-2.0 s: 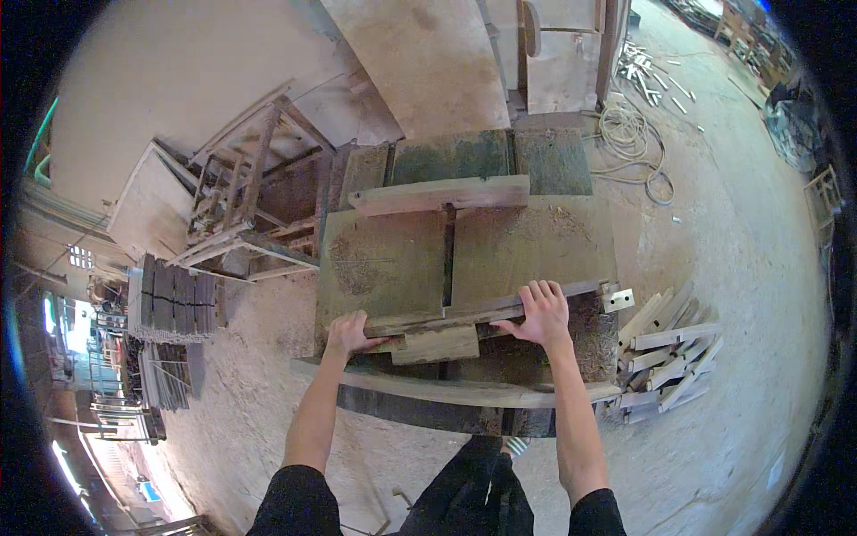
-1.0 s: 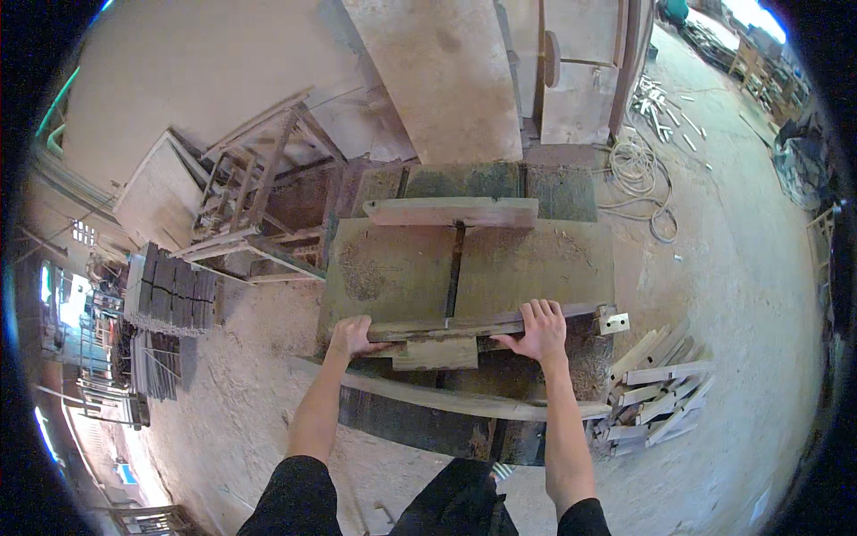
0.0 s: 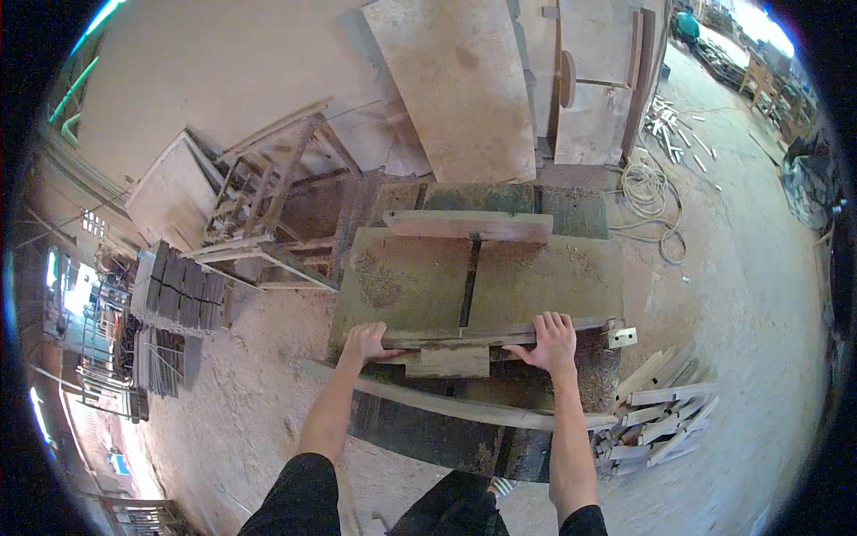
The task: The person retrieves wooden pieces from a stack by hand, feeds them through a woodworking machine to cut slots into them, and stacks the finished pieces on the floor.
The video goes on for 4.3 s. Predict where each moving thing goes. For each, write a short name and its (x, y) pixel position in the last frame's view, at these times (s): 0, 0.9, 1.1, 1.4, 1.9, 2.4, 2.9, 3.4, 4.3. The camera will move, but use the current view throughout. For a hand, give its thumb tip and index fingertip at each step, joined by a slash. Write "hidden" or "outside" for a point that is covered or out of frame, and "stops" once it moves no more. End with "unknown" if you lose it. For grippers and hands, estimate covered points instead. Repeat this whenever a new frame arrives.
dark wooden slat with tenon ends: (479, 332) (478, 327) (479, 326) (467, 321) (470, 285) (483, 275) (483, 273) (466, 318) (469, 368)
wooden sliding saw sled with fences: (479, 311) (478, 306) (479, 304) (469, 300) (462, 267) (477, 258) (478, 257) (466, 297) (474, 345)
left hand: (402, 351)/(378, 332) (401, 347)/(379, 325) (403, 346)/(381, 323) (390, 345)/(370, 322) (387, 308)/(370, 283) (394, 295)/(377, 268) (397, 293)/(381, 267) (385, 334)/(375, 300) (368, 351)/(355, 346)
right hand: (508, 346)/(538, 324) (508, 339)/(539, 317) (509, 337)/(539, 316) (498, 335)/(527, 307) (491, 298)/(517, 272) (503, 284)/(529, 259) (507, 282)/(533, 258) (499, 334)/(522, 305) (511, 380)/(535, 352)

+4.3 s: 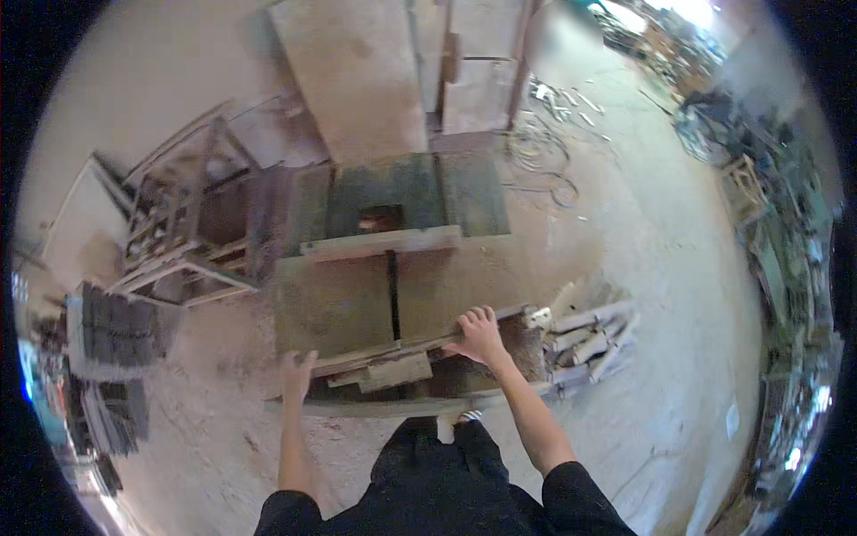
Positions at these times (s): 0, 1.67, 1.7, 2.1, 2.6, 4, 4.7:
dark wooden slat with tenon ends: (408, 346) (569, 370) (583, 374) (620, 403) (618, 371) hidden hidden
wooden sliding saw sled with fences: (406, 324) (407, 242) stops
left hand: (316, 355)/(300, 353) (404, 403)/(393, 407) (425, 406)/(412, 411) (600, 434)/(585, 441) (613, 388)/(602, 396) outside outside
right hand: (448, 347)/(461, 320) (579, 385)/(577, 372) (591, 385)/(589, 374) (609, 412)/(603, 406) (601, 378)/(595, 374) (434, 458)/(438, 451) outside

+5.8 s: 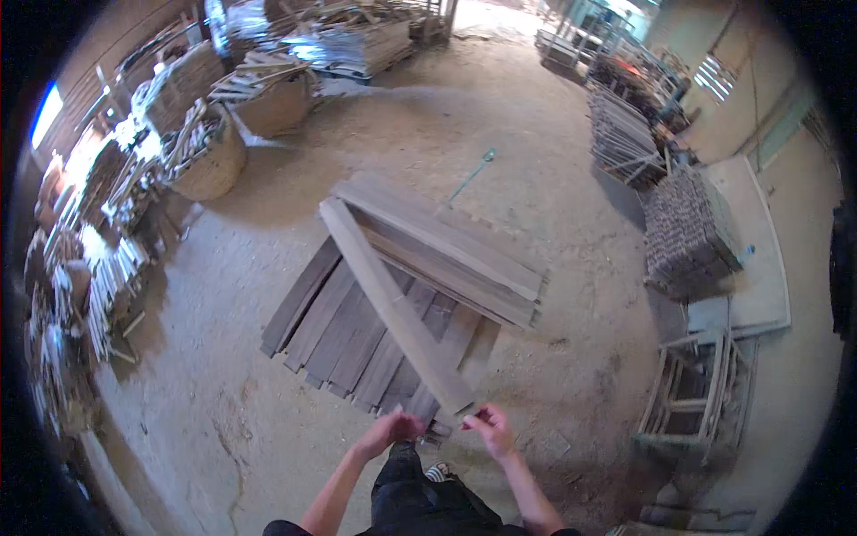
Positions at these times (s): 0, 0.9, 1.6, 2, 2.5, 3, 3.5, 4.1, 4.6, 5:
pale wooden slat with tenon ends: (395, 311) (541, 493) outside outside outside outside outside outside outside outside
wooden sliding saw sled with fences: (696, 525) (696, 525) (696, 525) (696, 525) outside outside outside stops
left hand: (400, 410)/(421, 422) outside/(560, 535) outside outside outside outside outside (630, 526)/(630, 511) outside/(624, 526) (628, 531)/(624, 518)
right hand: (468, 418)/(468, 415) outside outside outside outside outside outside outside outside outside

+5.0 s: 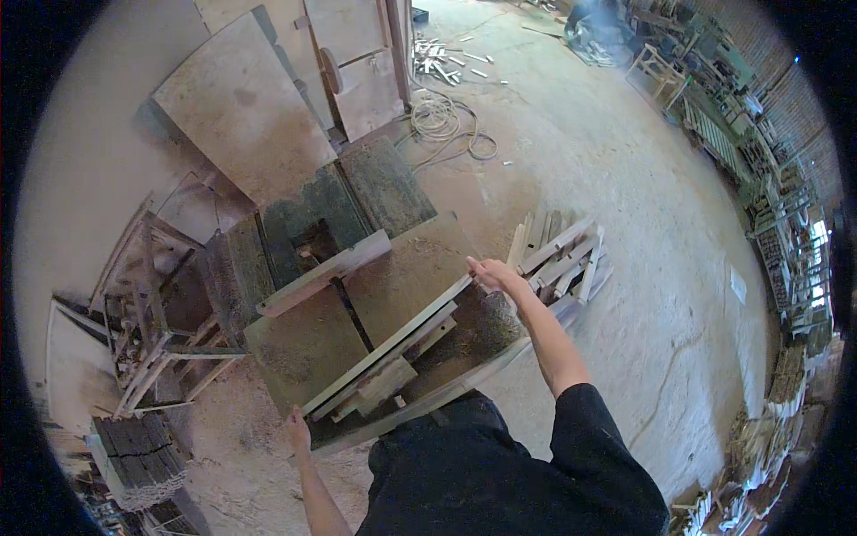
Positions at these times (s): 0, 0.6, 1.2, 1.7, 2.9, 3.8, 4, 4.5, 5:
pale wooden slat with tenon ends: (387, 346) (386, 347) (387, 351) (375, 361) (388, 350) (385, 343) (377, 346) (391, 346) (380, 355)
left hand: (297, 406)/(298, 416) (293, 404)/(294, 410) (288, 406)/(301, 410) (312, 412)/(291, 409) (345, 404)/(325, 391) (305, 422)/(281, 421) (302, 425)/(280, 422) (323, 415)/(302, 417) (334, 414)/(311, 409)
right hand: (467, 260)/(472, 275) (465, 264)/(469, 277) (467, 268)/(477, 275) (435, 326)/(433, 285) (416, 344)/(414, 315) (415, 349)/(419, 324) (408, 349)/(410, 324) (416, 342)/(416, 317) (418, 340)/(416, 315)

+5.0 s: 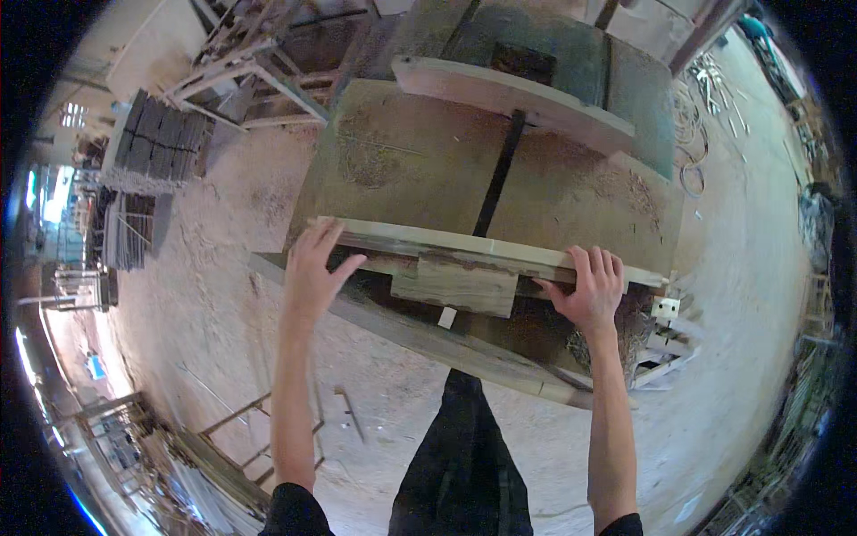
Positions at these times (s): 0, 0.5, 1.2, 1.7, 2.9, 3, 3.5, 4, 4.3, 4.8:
pale wooden slat with tenon ends: (489, 248) (488, 248) (508, 257) (507, 251) (498, 248) (503, 250) (508, 242) (488, 231) (495, 230) (511, 236)
left hand: (358, 257)/(338, 225) (362, 259)/(351, 237) (342, 265)/(337, 240) (329, 233)/(308, 207) (345, 244)/(317, 219) (352, 244)/(322, 218) (339, 233)/(320, 201) (314, 226)/(299, 203) (314, 224)/(296, 207) (343, 228)/(324, 200)
right hand: (543, 279)/(574, 251) (570, 290)/(583, 261) (547, 295)/(569, 255) (531, 280)/(563, 249) (535, 277)/(569, 237) (539, 281)/(571, 240) (533, 273)/(570, 246) (514, 271)/(554, 248) (518, 271)/(554, 246) (539, 267)/(571, 236)

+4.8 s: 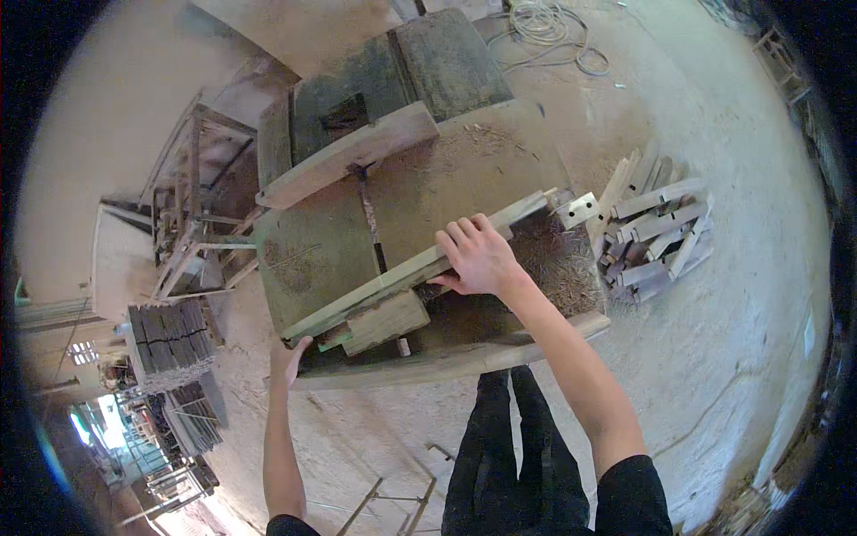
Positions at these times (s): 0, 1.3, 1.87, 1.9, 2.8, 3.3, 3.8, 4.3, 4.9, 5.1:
pale wooden slat with tenon ends: (416, 264) (406, 266) (405, 264) (406, 264) (410, 239) (399, 242) (399, 240) (401, 230) (400, 220) (402, 218)
wooden sliding saw sled with fences: (403, 245) (403, 245) (403, 245) (403, 245) (398, 215) (387, 217) (388, 215) (389, 205) (390, 196) (392, 194)
left hand: (308, 338)/(286, 326) (301, 342)/(284, 334) (296, 340)/(279, 329) (295, 340)/(278, 329) (329, 313)/(303, 288) (320, 317)/(301, 293) (327, 309)/(302, 292) (328, 300)/(302, 287) (329, 289)/(303, 268) (331, 287)/(304, 266)
right hand: (438, 279)/(444, 237) (427, 279)/(442, 239) (426, 280)/(441, 240) (426, 279)/(441, 239) (433, 241)/(448, 203) (426, 246)/(440, 206) (423, 244)/(439, 205) (422, 233)/(441, 198) (423, 225)/(440, 190) (426, 223)/(441, 187)

